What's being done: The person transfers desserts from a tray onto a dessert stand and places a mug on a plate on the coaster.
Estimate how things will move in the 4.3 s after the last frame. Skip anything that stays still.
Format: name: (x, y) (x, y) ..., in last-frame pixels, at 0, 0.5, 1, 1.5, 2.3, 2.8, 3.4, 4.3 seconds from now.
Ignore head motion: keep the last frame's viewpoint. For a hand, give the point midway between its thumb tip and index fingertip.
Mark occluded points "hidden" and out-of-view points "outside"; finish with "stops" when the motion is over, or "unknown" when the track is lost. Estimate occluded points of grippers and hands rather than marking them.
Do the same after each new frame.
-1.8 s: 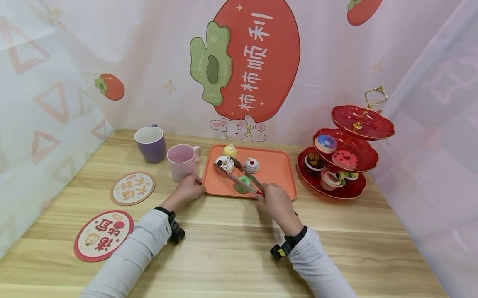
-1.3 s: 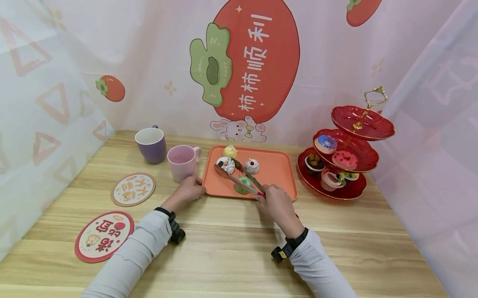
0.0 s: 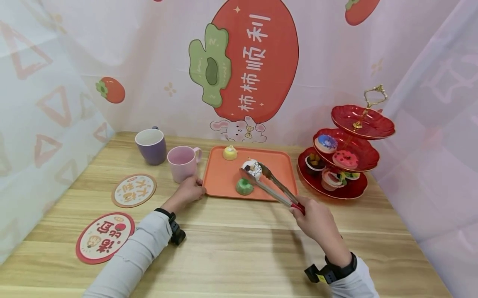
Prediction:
metal tongs with red handle: (275, 190) (294, 195) (314, 198) (335, 195) (376, 186) (388, 182) (388, 174) (386, 170)
white donut with chocolate drizzle: (252, 169) (270, 174) (288, 174) (306, 167) (348, 154) (363, 151) (365, 148) (363, 146)
right hand: (289, 206) (310, 214) (332, 220) (353, 222) (397, 214) (407, 206) (405, 198) (400, 194)

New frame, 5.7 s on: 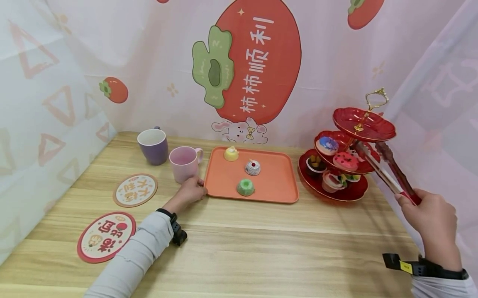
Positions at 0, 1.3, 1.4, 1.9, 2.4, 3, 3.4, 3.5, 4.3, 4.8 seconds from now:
metal tongs with red handle: (390, 172) (349, 188) (346, 187) (320, 194) (302, 201) (285, 208) (275, 208) (275, 207) (274, 207) (282, 199)
small green cake: (246, 187) (246, 187) (246, 187) (246, 187) (246, 187) (246, 187) (246, 187) (246, 187) (246, 186) (253, 177)
right hand: (406, 195) (369, 215) (366, 215) (339, 218) (323, 222) (302, 225) (293, 224) (293, 224) (292, 226) (300, 220)

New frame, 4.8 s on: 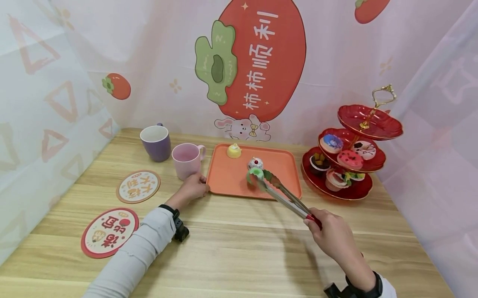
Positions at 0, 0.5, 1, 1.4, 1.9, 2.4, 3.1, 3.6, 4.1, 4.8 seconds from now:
metal tongs with red handle: (285, 197) (301, 188) (326, 170) (343, 160) (368, 149) (383, 144) (389, 144) (388, 143) (389, 143) (384, 145)
small green cake: (255, 175) (269, 162) (294, 138) (309, 127) (335, 112) (350, 108) (357, 110) (356, 111) (351, 117) (351, 117)
right hand: (303, 219) (319, 210) (347, 195) (365, 188) (391, 178) (407, 174) stops

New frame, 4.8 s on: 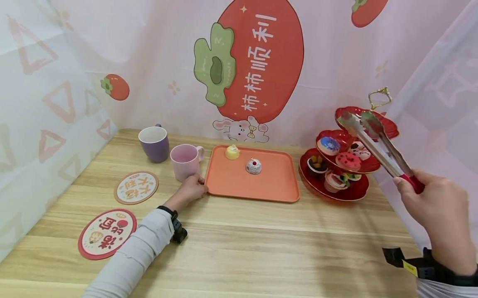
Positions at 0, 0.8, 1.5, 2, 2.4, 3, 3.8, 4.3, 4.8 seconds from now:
metal tongs with red handle: (380, 148) (345, 155) (313, 175) (297, 181) (286, 186) (279, 183) (277, 183) (277, 183) (281, 185)
right hand: (405, 178) (368, 183) (331, 197) (314, 202) (302, 206) (294, 204) (293, 203) (293, 204) (297, 206)

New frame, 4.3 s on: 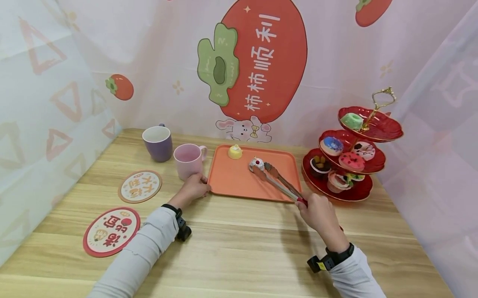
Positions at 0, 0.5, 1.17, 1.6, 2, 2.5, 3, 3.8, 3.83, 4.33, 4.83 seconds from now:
metal tongs with red handle: (280, 183) (284, 185) (297, 192) (311, 190) (327, 185) (355, 180) (380, 175) (411, 167) (413, 167) (432, 162) (427, 152)
white cake with cherry: (257, 165) (259, 165) (268, 169) (280, 163) (293, 155) (317, 144) (338, 134) (369, 127) (370, 126) (390, 122) (387, 121)
right hand: (295, 204) (300, 206) (315, 213) (330, 214) (348, 209) (378, 208) (411, 203) unknown

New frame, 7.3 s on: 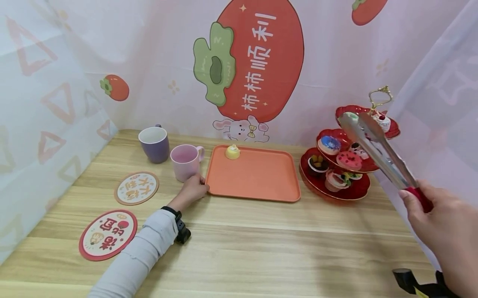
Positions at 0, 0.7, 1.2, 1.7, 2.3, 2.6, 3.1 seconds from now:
metal tongs with red handle: (382, 155) (325, 167) (300, 175) (285, 179) (267, 175) (258, 170) (252, 165)
right hand: (409, 187) (346, 194) (318, 198) (301, 201) (280, 194) (270, 188) (263, 183)

